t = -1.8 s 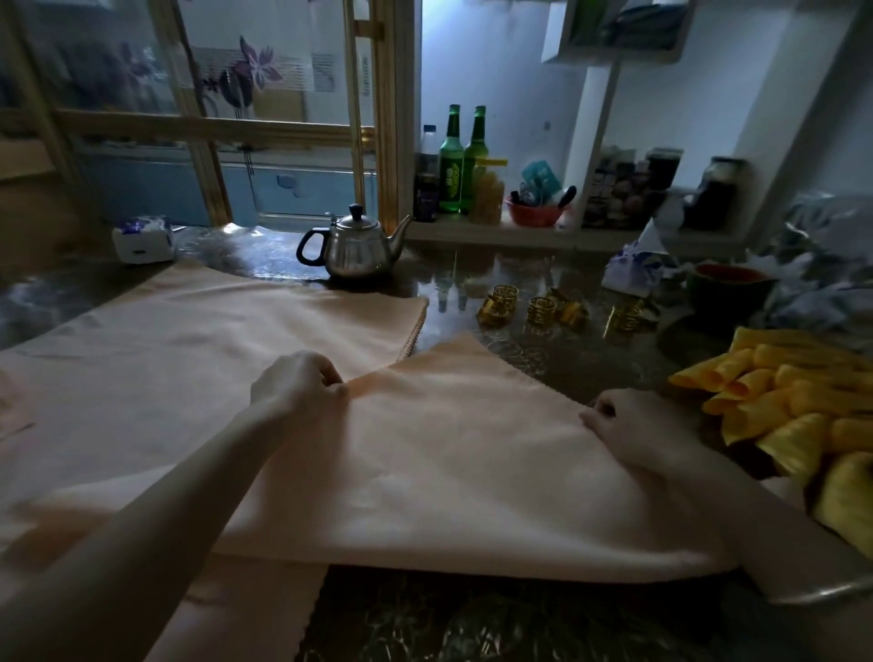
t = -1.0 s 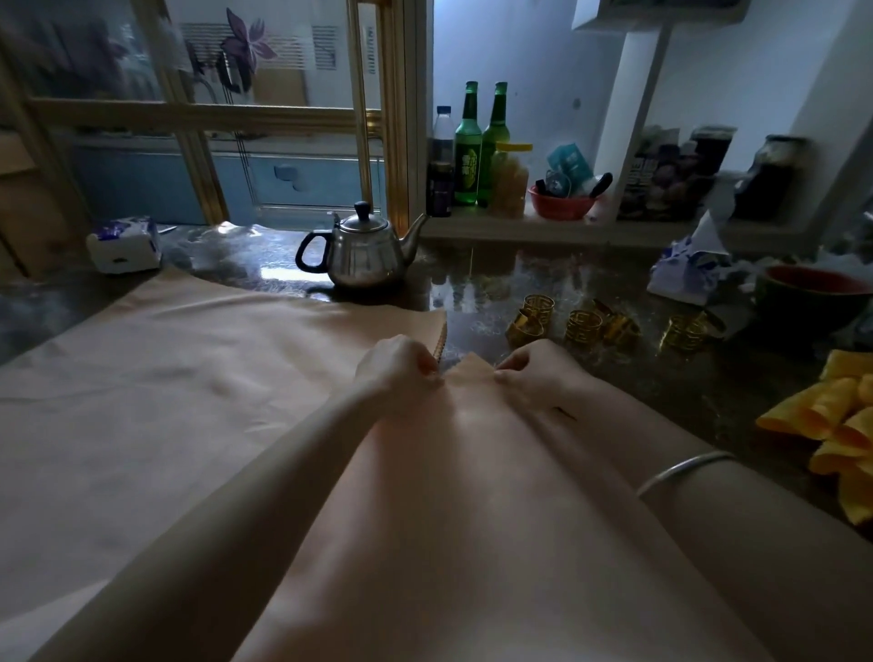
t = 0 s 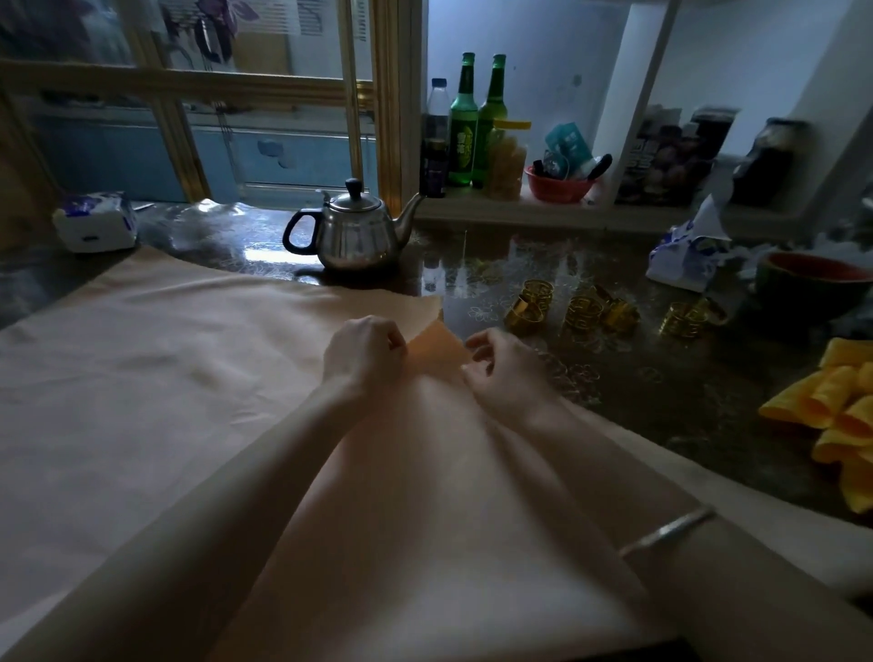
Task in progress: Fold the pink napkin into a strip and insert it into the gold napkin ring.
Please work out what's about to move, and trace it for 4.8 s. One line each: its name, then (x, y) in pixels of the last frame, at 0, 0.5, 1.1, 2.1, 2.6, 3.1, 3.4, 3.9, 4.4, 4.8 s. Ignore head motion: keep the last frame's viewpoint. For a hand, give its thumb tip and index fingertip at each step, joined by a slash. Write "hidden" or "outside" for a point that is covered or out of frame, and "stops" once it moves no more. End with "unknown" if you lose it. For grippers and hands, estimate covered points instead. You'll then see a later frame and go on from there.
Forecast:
pink cloth napkin: (443, 512) (445, 485) (434, 512) (434, 511) (432, 518) stops
left hand: (396, 344)/(403, 345) (383, 342)/(391, 345) (388, 355)/(394, 357) (406, 345)/(404, 345) (409, 374)/(413, 363) (428, 361)/(409, 348) (412, 355)/(412, 350) (405, 373)/(406, 370) (408, 395)/(408, 391) (405, 397)/(405, 389)
right hand: (460, 360)/(467, 342) (537, 475)/(554, 415) (443, 355)/(433, 330) (422, 354)/(422, 344) (423, 365)/(427, 360) (422, 367)/(422, 355) (428, 360)/(425, 360) (417, 384)/(422, 362) (440, 392)/(436, 393) (438, 391)/(429, 389)

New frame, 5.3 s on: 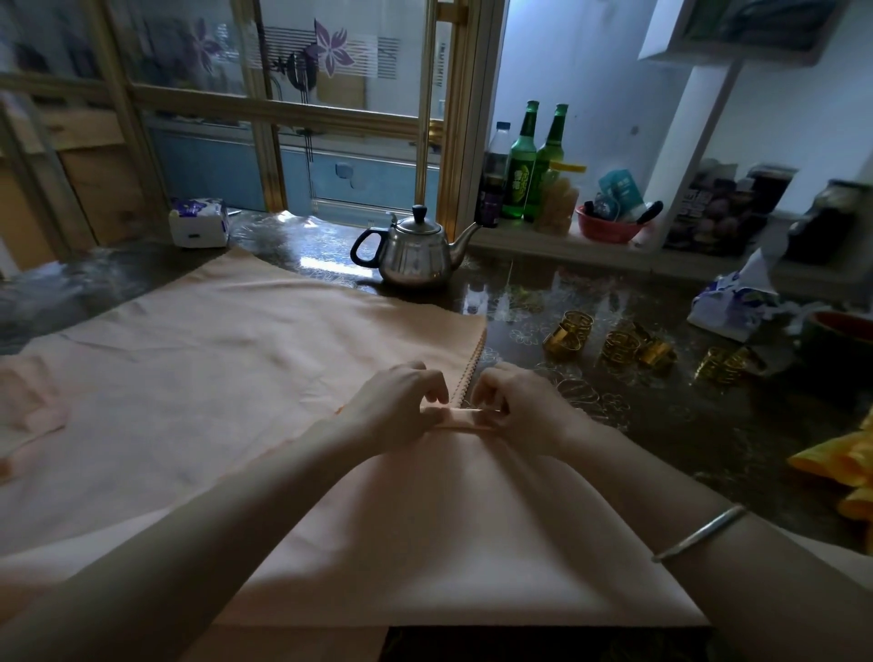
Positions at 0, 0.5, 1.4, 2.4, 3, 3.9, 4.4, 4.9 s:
pink cloth napkin: (461, 516) (460, 522) (456, 525) (453, 538) (453, 550) (459, 579) (465, 588) (463, 600)
left hand: (444, 408)/(448, 398) (451, 436)/(441, 421) (425, 448)/(432, 434) (427, 472)/(435, 451) (431, 494)/(436, 471) (448, 561)/(434, 541) (437, 571)/(441, 540) (417, 592)/(426, 558)
right hand: (475, 414)/(473, 403) (472, 436)/(474, 427) (481, 451)/(474, 438) (481, 476)/(478, 463) (484, 503)/(478, 486) (490, 564)/(484, 546) (486, 584)/(482, 558) (493, 597)/(489, 573)

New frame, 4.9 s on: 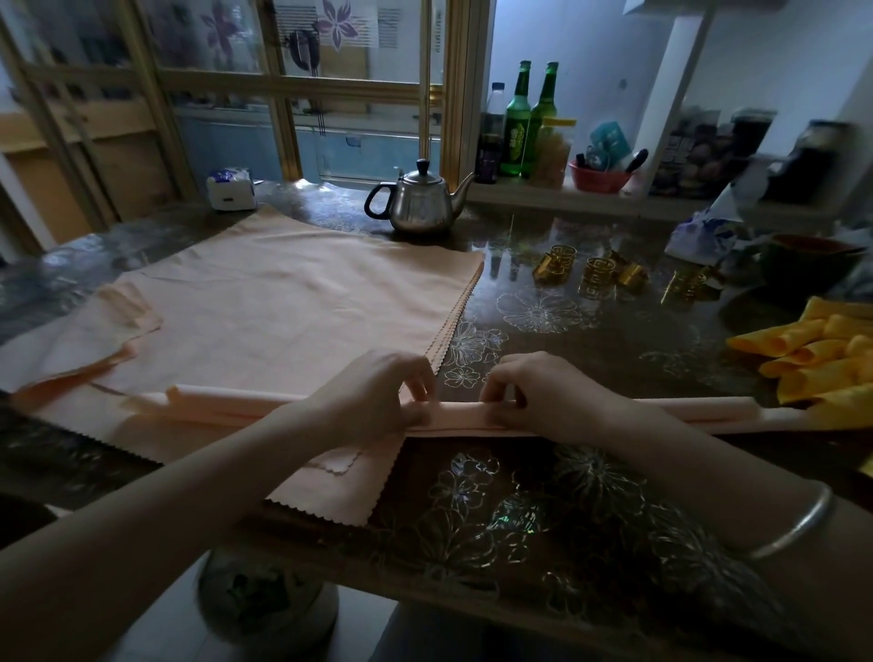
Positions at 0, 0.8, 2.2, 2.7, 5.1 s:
pink cloth napkin: (460, 418) (471, 434) (526, 324) (520, 370) (552, 367)
left hand: (427, 413)/(433, 393) (396, 428)/(413, 420) (514, 289)/(514, 295) (511, 354)/(503, 351) (569, 403)/(566, 365)
right hand: (481, 414)/(478, 401) (535, 438)/(525, 425) (545, 303)/(530, 315) (556, 333)/(580, 334) (555, 294)/(564, 274)

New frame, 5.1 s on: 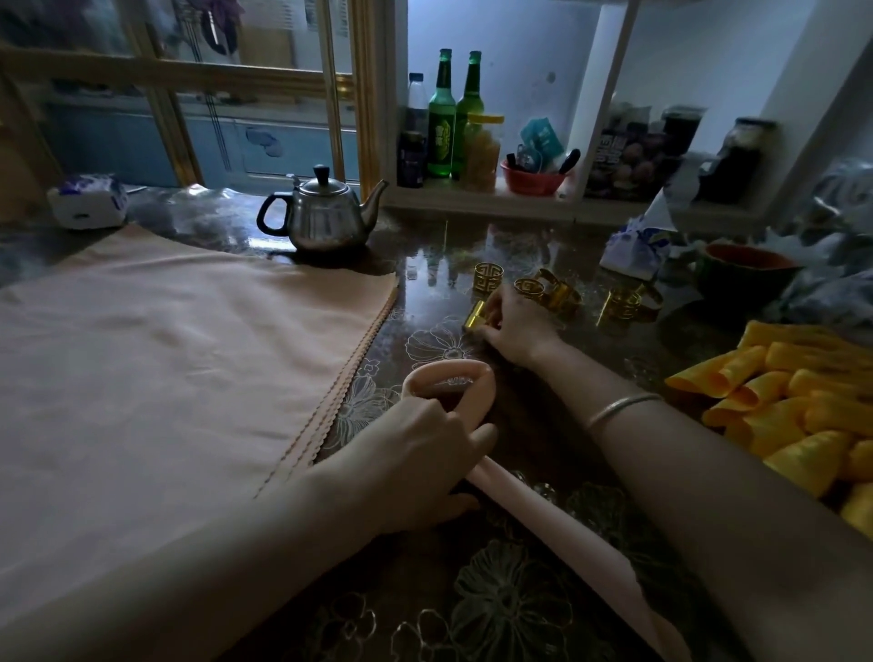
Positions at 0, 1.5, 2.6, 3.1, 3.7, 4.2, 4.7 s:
pink cloth napkin: (461, 444) (520, 442) (449, 440) (450, 439) (456, 429) stops
gold napkin ring: (479, 317) (752, 571) (486, 457) (494, 459) (484, 452) (492, 452) (495, 452)
left hand: (481, 494)/(478, 440) (524, 453)/(479, 423) (448, 426)/(461, 414) (451, 436)/(457, 420) (459, 423)/(458, 409) (476, 435)/(481, 377) (458, 451)/(476, 379)
right hand: (477, 327)/(487, 304) (674, 551)/(714, 486) (486, 469)/(486, 416) (474, 470)/(499, 420) (476, 468)/(474, 398) (478, 471)/(492, 412) (475, 471)/(499, 419)

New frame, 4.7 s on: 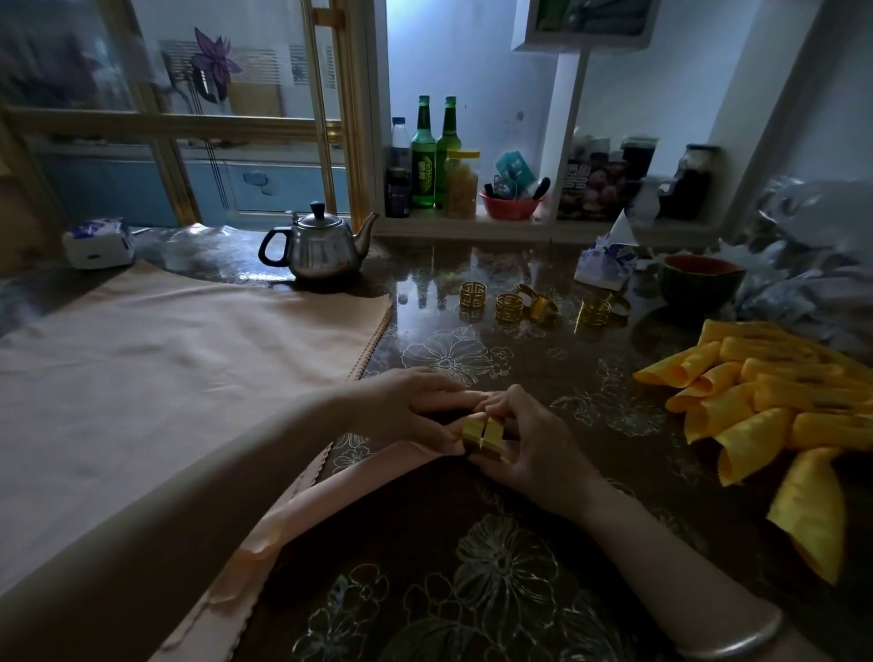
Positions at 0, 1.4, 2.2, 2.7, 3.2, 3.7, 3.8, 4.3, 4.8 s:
pink cloth napkin: (453, 426) (458, 431) (485, 437) (449, 431) (440, 428) (446, 435) (447, 436) (456, 436) (470, 435)
gold napkin ring: (483, 433) (492, 429) (466, 428) (465, 425) (465, 419) (465, 425) (467, 425) (477, 425) (491, 422)
left hand: (453, 443)/(466, 381) (446, 440)/(448, 407) (455, 429)/(451, 411) (440, 455)/(428, 391) (432, 435)/(420, 419) (430, 430)/(408, 440) (433, 431)/(418, 435) (456, 420)/(433, 436) (433, 418)/(424, 390)
right hand: (468, 458)/(487, 413) (478, 453)/(485, 399) (503, 456)/(517, 424) (499, 440)/(511, 390) (467, 436)/(464, 391) (488, 424)/(503, 415) (481, 429)/(491, 415) (487, 432)/(502, 432) (514, 423)/(523, 378)

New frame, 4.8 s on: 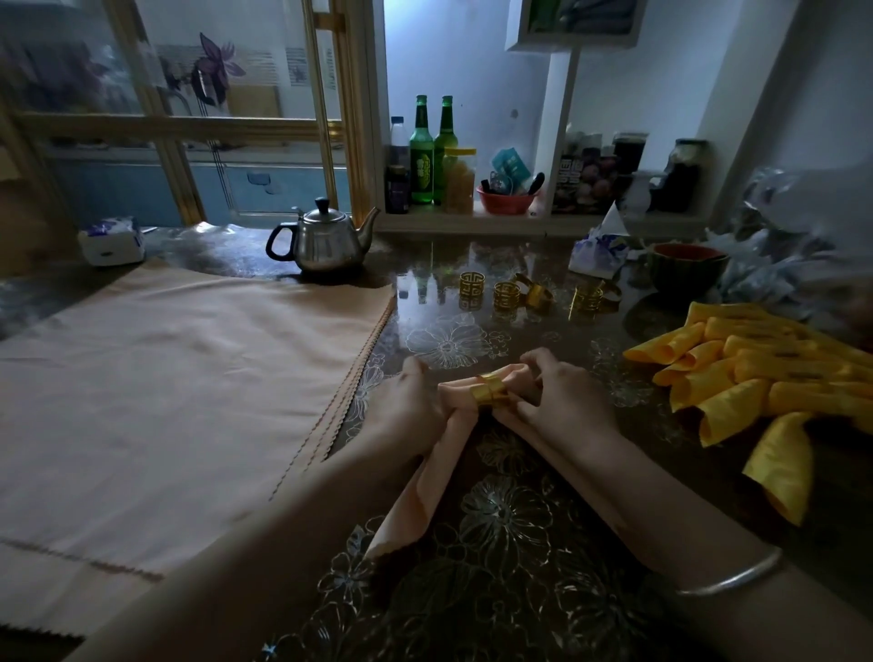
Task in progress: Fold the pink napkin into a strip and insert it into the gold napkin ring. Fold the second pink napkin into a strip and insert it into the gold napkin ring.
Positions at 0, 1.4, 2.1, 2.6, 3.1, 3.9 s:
pink cloth napkin: (471, 403) (499, 404) outside (872, 443) outside hidden
gold napkin ring: (490, 390) (507, 385) outside outside outside hidden
left hand: (437, 393)/(427, 369) (484, 388)/(470, 378) (850, 429)/(822, 413) (829, 415)/(800, 407) (547, 395)/(559, 391) (189, 592)/(206, 504)
right hand: (512, 396)/(519, 355) (530, 390)/(526, 368) outside outside (613, 425)/(585, 390) (281, 464)/(266, 443)

